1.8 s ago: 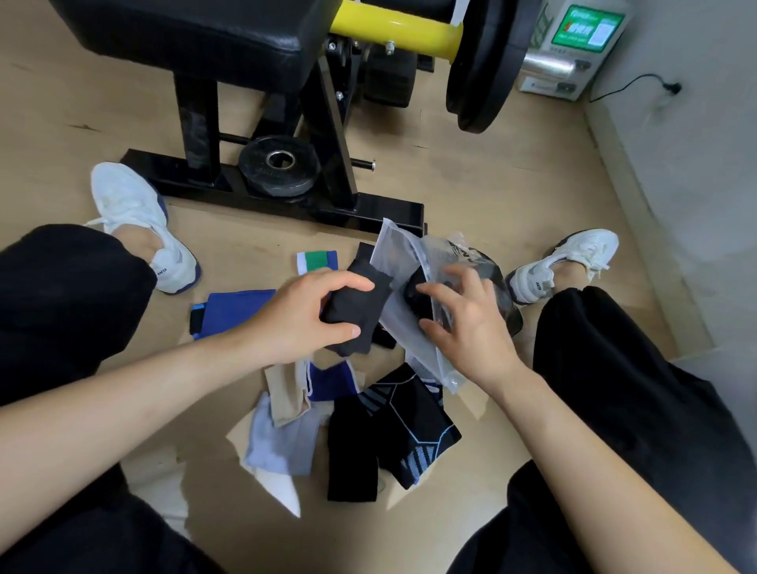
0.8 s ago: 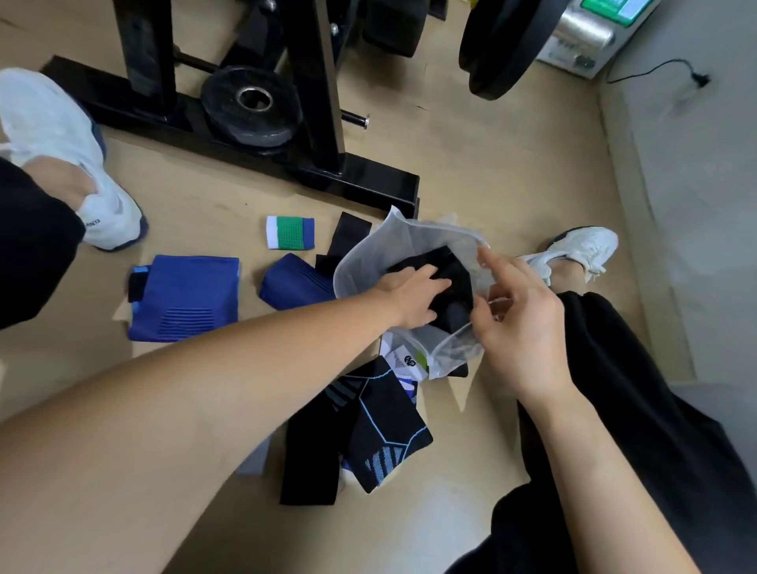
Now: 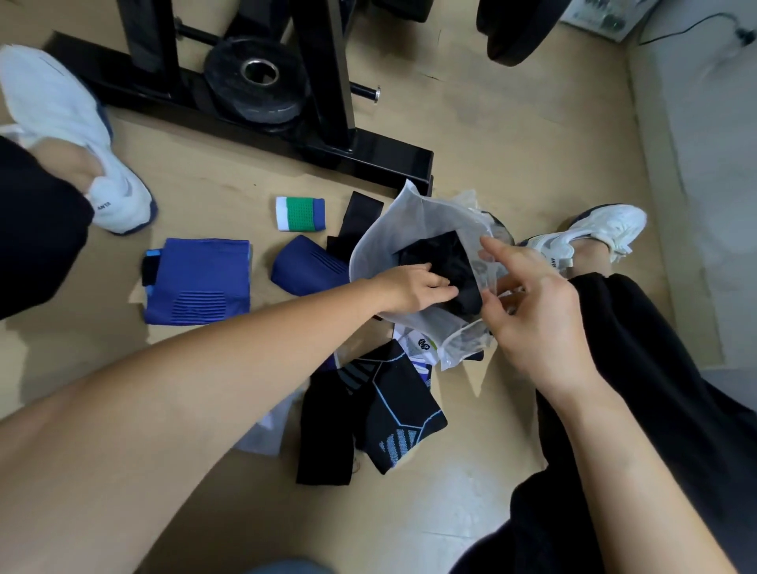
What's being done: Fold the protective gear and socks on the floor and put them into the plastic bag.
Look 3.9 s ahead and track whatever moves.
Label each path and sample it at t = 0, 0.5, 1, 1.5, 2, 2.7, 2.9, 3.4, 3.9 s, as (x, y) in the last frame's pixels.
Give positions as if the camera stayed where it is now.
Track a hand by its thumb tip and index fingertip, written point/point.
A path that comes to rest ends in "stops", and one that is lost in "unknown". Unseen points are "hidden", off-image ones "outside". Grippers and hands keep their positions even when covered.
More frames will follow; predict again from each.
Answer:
folded black brace: (442, 270) (426, 272) stops
blue knee brace with black strap and orange trim: (309, 266) (322, 276) (321, 276) (236, 451) (232, 372) (292, 368) (299, 372) (300, 382) (321, 395)
left hand: (459, 288)/(451, 287) (306, 267)/(299, 248) (297, 256)/(297, 251) (270, 345)/(283, 341) (206, 255)/(213, 264) (266, 300)/(261, 295) (296, 310)/(294, 301) (300, 322)/(312, 301) (340, 378)/(347, 315)
right hand: (491, 294)/(484, 237) (441, 315)/(429, 273) (430, 291)/(434, 252) (308, 374)/(305, 305) (337, 401)/(347, 385) (380, 324)/(389, 304) (363, 328)/(367, 313) (348, 330)/(349, 313) (359, 313)/(354, 309)

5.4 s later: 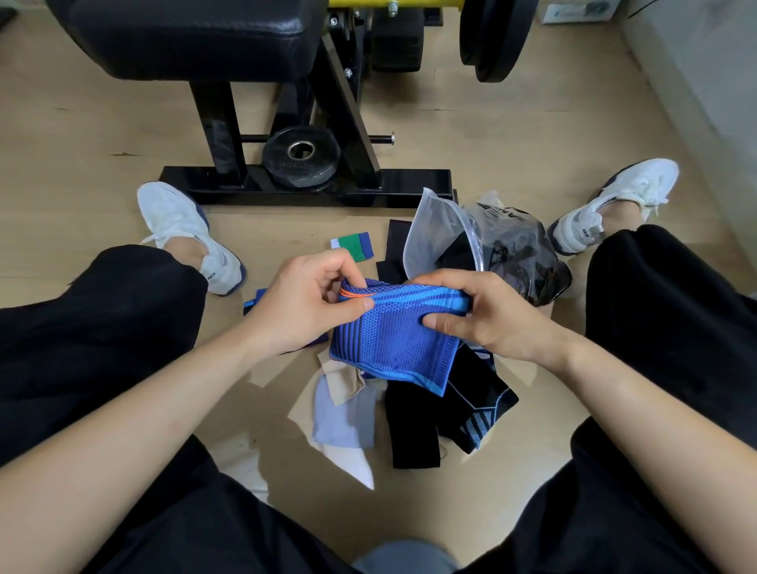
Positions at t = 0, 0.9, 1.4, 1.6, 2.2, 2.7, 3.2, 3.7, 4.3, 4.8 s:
blue knee brace with black strap and orange trim: (396, 334) (395, 282) (382, 281) (372, 281) (376, 283) (385, 348) (404, 327) (374, 330) (395, 328) (393, 319)
left hand: (369, 305)/(358, 292) (352, 259)/(357, 244) (359, 280)/(354, 250) (350, 271)/(353, 249) (366, 273)/(372, 280) (384, 316)/(391, 310) (374, 322)/(379, 290) (374, 289)/(361, 265) (389, 321)/(411, 290) (399, 336)/(414, 286)
right hand: (426, 318)/(411, 288) (450, 271)/(456, 266) (399, 314)/(409, 271) (386, 323)/(388, 299) (368, 327)/(366, 299) (402, 314)/(399, 292) (428, 287)/(448, 273) (423, 314)/(399, 278) (407, 297)/(409, 272) (443, 281)/(431, 251)

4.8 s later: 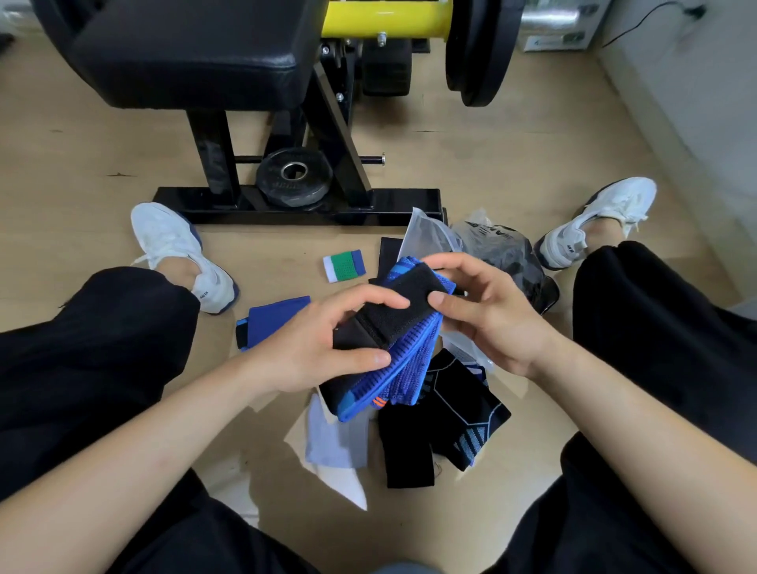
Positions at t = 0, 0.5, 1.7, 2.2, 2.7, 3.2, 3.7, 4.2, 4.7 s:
translucent plastic zip bag: (431, 239) (443, 284) (469, 267) (467, 272) (460, 273) (451, 281) (443, 293) (433, 314) (434, 273)
blue knee brace with black strap and orange trim: (384, 337) (343, 335) (453, 271) (473, 268) (467, 275) (453, 279) (444, 289) stops
beige fabric sleeve: (328, 409) (328, 409) (328, 409) (328, 409) (328, 409) (328, 409) (328, 409) (336, 393) (365, 366)
left hand: (390, 355)/(404, 305) (366, 343)/(373, 293) (439, 321)/(465, 287) (498, 298)/(487, 277) (492, 297)/(469, 271) (484, 304)/(467, 287) (458, 318)/(456, 313) (351, 378)/(354, 352) (357, 362)/(369, 351)
right hand: (433, 300)/(420, 270) (464, 310)/(462, 273) (507, 274)/(496, 218) (517, 278)/(505, 222) (504, 279)/(490, 223) (499, 287)/(483, 229) (487, 304)/(468, 247) (458, 334)/(439, 288) (397, 372)/(393, 316)

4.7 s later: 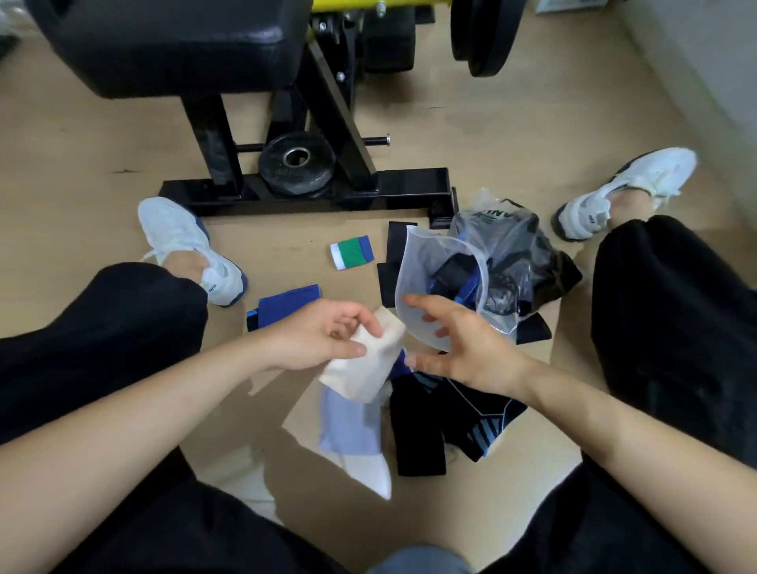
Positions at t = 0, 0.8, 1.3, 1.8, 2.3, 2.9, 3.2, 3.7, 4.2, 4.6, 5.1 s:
beige fabric sleeve: (364, 357) (420, 364) (437, 347) (417, 309) (402, 311) (398, 302) (413, 335) (404, 333) (404, 326) (419, 322) (404, 318)
left hand: (364, 351)/(376, 339) (391, 360)/(404, 307) (393, 372)/(368, 370) (356, 282)/(350, 281) (402, 308)/(403, 292) (385, 304)/(392, 283) (396, 317)/(412, 299) (376, 294)/(387, 282) (403, 321)/(400, 290) (405, 328)/(416, 304) (411, 338)/(419, 292)
right hand: (405, 361)/(400, 302) (419, 355)/(415, 352) (467, 287)/(468, 282) (475, 274)/(482, 277) (422, 306)/(417, 288) (432, 324)/(408, 284) (431, 330)/(413, 283) (429, 321)/(413, 301) (425, 324)/(411, 285) (430, 304)/(427, 283) (443, 293)/(436, 266)

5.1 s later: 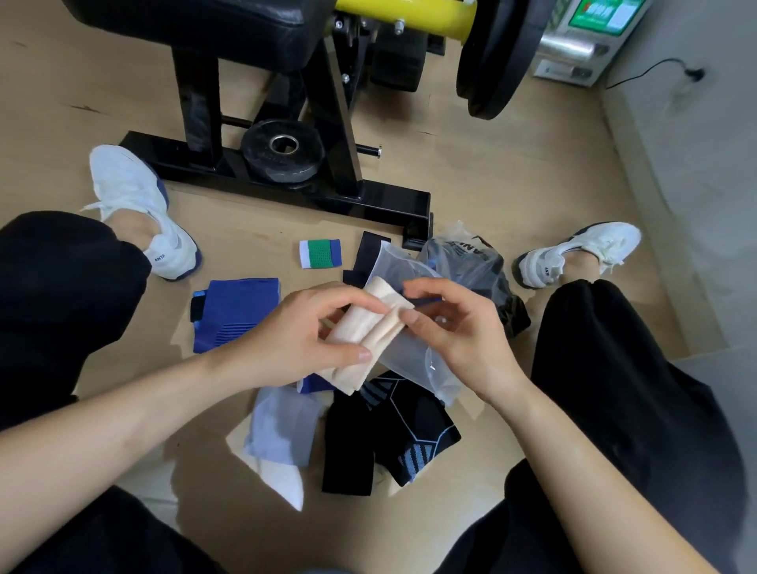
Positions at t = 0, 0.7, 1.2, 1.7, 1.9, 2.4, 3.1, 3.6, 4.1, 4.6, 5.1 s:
translucent plastic zip bag: (412, 314) (419, 313) (412, 305) (392, 295) (396, 301) (401, 314) (424, 316) (421, 305) stops
beige fabric sleeve: (367, 334) (393, 324) (436, 296) (440, 290) (437, 296) (439, 315) stops
black knee sleeve with light blue pattern: (410, 428) (410, 428) (410, 428) (410, 428) (410, 428) (410, 428) (375, 422) (288, 371) (302, 350) (357, 327) (357, 342)
left hand: (368, 355)/(386, 309) (406, 343)/(413, 303) (449, 326)/(445, 292) (464, 312)/(455, 297) (445, 324)/(451, 316) (353, 410)/(354, 364) (358, 413)/(350, 405) (299, 318)/(297, 316) (233, 260)/(232, 265) (314, 323)/(314, 324) (351, 356)/(359, 345)
right hand: (409, 315)/(407, 287) (467, 319)/(441, 265) (479, 317)/(458, 261) (472, 320)/(446, 268) (465, 324)/(447, 273) (434, 329)/(425, 288) (431, 330)/(429, 291) (350, 393)/(358, 386) (389, 362)/(388, 359) (396, 343)/(400, 321) (361, 363)/(369, 321)

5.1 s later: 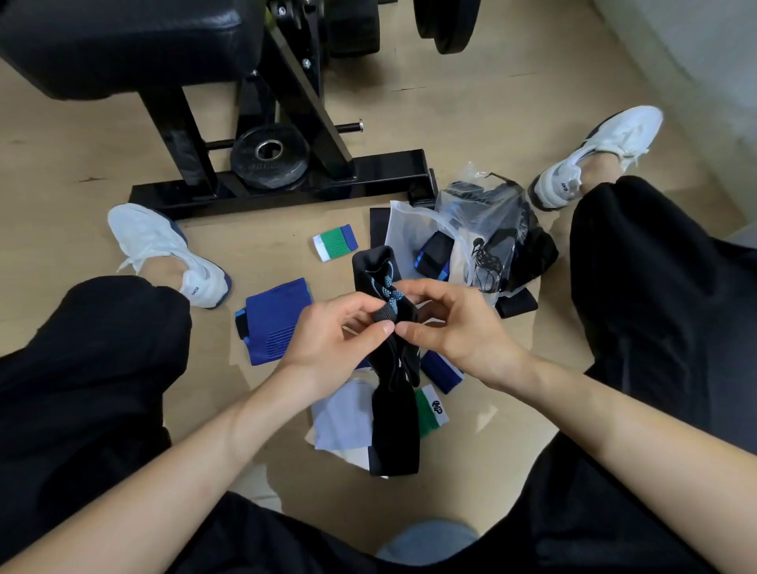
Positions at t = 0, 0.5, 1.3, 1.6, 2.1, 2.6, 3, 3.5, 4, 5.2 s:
black knee sleeve with light blue pattern: (387, 310) (401, 353) (379, 354) (384, 349) (385, 356) (402, 304) (402, 289) (389, 300) (378, 347) (396, 310)
left hand: (386, 325)/(390, 313) (351, 311)/(360, 295) (379, 328)/(366, 310) (385, 330)/(378, 311) (389, 330)/(375, 332) (361, 285)/(364, 292) (368, 306)/(356, 259) (347, 292)/(354, 270) (381, 305)/(363, 309) (386, 320)/(392, 298)
right hand: (396, 329)/(394, 289) (410, 328)/(402, 314) (413, 337)/(404, 307) (416, 318)/(409, 303) (413, 328)/(389, 283) (447, 279)/(439, 234) (452, 265)/(461, 223) (443, 289)/(434, 260) (420, 324)/(410, 309) (426, 300)/(415, 283)

